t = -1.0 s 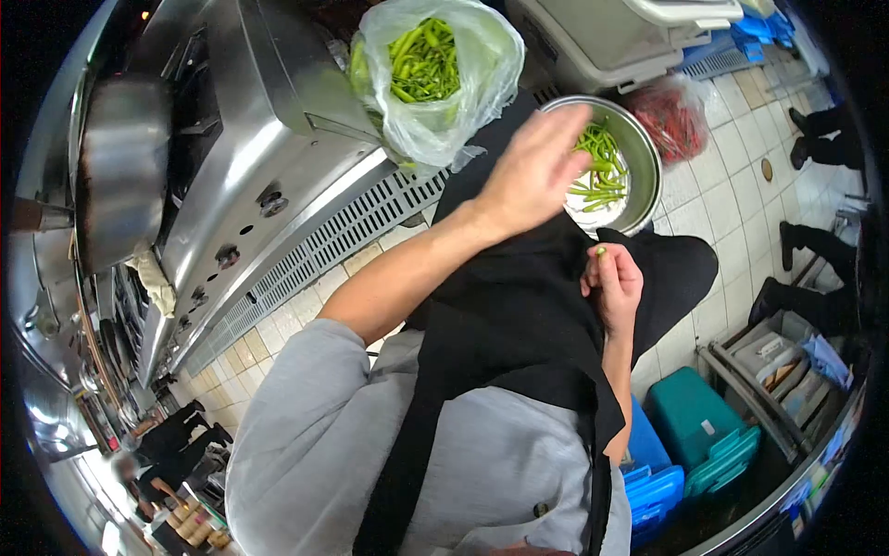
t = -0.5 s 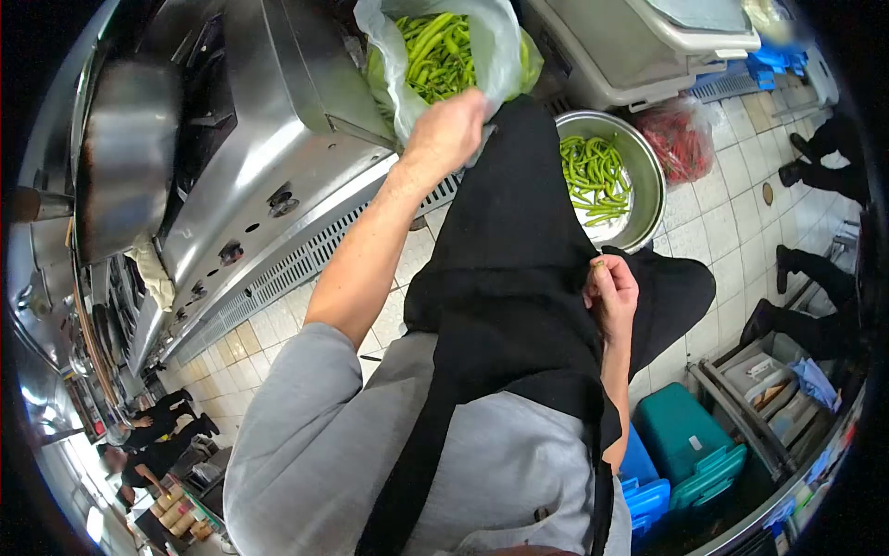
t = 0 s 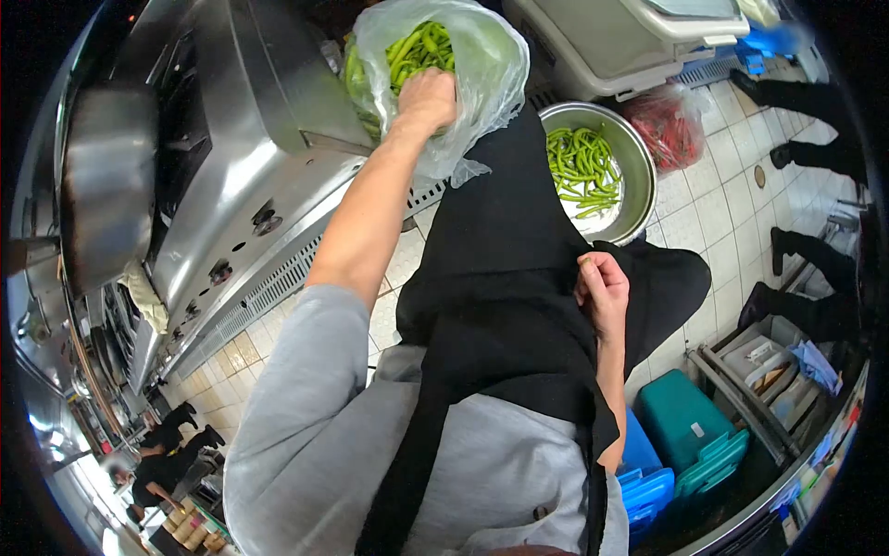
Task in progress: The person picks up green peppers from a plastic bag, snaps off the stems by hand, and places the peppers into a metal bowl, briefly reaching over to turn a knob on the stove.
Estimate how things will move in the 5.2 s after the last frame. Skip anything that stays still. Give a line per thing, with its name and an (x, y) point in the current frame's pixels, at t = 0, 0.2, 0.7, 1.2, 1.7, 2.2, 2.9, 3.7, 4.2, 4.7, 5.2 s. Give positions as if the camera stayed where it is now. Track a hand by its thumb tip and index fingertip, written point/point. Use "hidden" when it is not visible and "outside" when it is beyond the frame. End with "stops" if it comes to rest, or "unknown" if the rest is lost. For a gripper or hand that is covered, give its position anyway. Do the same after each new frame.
green pepper: hidden hidden hidden hidden hidden hidden hidden (424, 77) (559, 257) (593, 268) hidden
left hand: (448, 97)/(449, 86) (461, 90)/(461, 71) (477, 97)/(463, 71) (491, 94)/(468, 59) (436, 60)/(416, 60) (536, 225)/(546, 183) (409, 67)/(399, 52) (428, 106)/(420, 88) (549, 264)/(552, 248) (589, 272)/(599, 264) (465, 70)/(472, 52)
right hand: (588, 262)/(581, 262) (587, 257)/(580, 258) (586, 254)/(579, 257) (584, 251)/(578, 254) (592, 253)/(584, 256) (573, 256)/(567, 256) (561, 248)/(540, 240) (575, 247)/(565, 232) (575, 278)/(564, 265) (602, 283)/(586, 285) (601, 278)/(585, 277)

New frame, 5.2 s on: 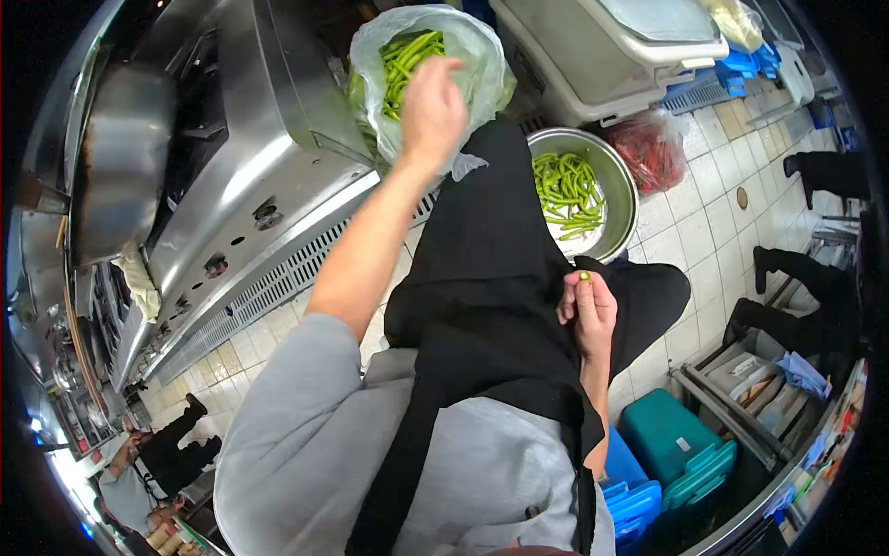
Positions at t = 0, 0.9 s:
left hand: (461, 88)/(468, 73) (526, 248)/(549, 225)

